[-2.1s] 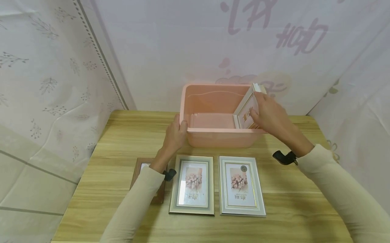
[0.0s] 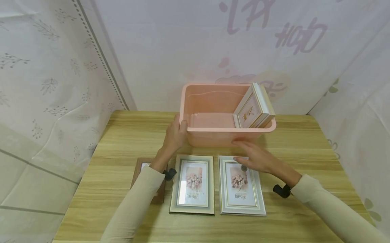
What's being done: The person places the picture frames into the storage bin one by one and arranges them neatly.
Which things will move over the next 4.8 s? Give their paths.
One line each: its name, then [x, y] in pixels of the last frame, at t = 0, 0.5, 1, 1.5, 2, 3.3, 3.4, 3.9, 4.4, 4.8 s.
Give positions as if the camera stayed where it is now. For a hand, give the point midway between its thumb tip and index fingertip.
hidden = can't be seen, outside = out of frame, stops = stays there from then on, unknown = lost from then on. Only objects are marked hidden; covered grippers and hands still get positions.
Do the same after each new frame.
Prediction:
white picture frame with round sticker: [241, 186] [241, 186] [241, 185] [241, 185] [243, 185] [246, 179] [245, 177] [246, 164] [249, 143] [253, 131]
right hand: [230, 151] [234, 157] [232, 162] [233, 161] [235, 159] [240, 154] [240, 152] [244, 142] [253, 122] [259, 108]

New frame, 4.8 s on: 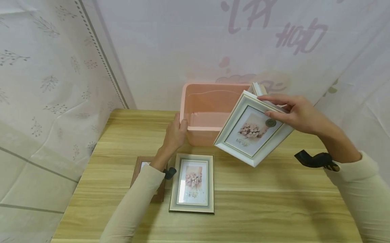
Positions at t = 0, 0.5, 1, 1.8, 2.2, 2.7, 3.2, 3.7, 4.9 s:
white picture frame with round sticker: [254, 130] [260, 117] [264, 106] [264, 88] [262, 85] [259, 85] [255, 89] [253, 94] [247, 101]
right hand: [260, 107] [269, 92] [276, 81] [281, 63] [280, 58] [275, 59] [268, 63] [263, 72] [253, 88]

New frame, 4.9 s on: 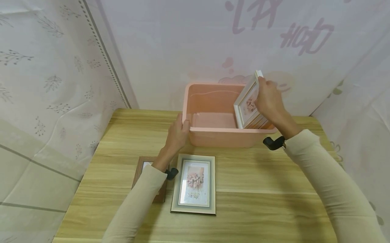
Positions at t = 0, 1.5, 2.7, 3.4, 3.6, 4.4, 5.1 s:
white picture frame with round sticker: [250, 103] [244, 109] stops
right hand: [257, 89] [253, 94] [250, 95] [240, 103] [238, 106] [223, 124] [210, 137]

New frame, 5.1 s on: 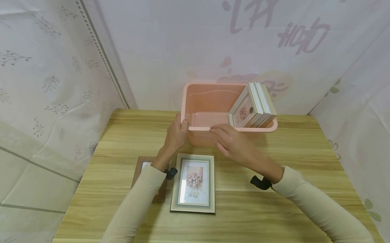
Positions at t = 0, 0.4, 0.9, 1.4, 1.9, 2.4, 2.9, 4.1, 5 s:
gold and gray-green picture frame: [194, 183] [194, 183] [194, 183] [194, 183] [194, 183] [198, 186] [201, 187] [212, 171] [232, 115]
right hand: [209, 136] [202, 148] [196, 155] [195, 160] [194, 161] [196, 162] [200, 161] [210, 148] [246, 87]

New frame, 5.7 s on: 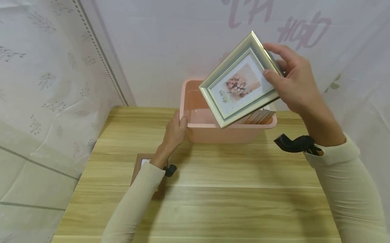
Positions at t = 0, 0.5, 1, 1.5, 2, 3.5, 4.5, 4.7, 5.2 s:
gold and gray-green picture frame: [241, 82] [246, 78] [246, 78] [245, 84] [242, 92] [233, 105] stops
right hand: [261, 58] [262, 54] [260, 56] [258, 62] [250, 72] [235, 90] [231, 95] [231, 96] [234, 95]

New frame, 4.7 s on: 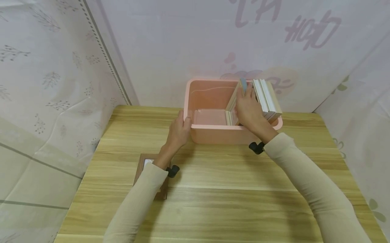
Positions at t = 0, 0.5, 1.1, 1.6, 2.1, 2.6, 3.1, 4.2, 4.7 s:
left hand: [185, 118] [184, 117] [184, 117] [184, 118] [184, 117] [179, 119] [164, 142] [158, 160] [160, 160]
right hand: [236, 97] [239, 95] [243, 96] [254, 102] [260, 108] [260, 107] unknown

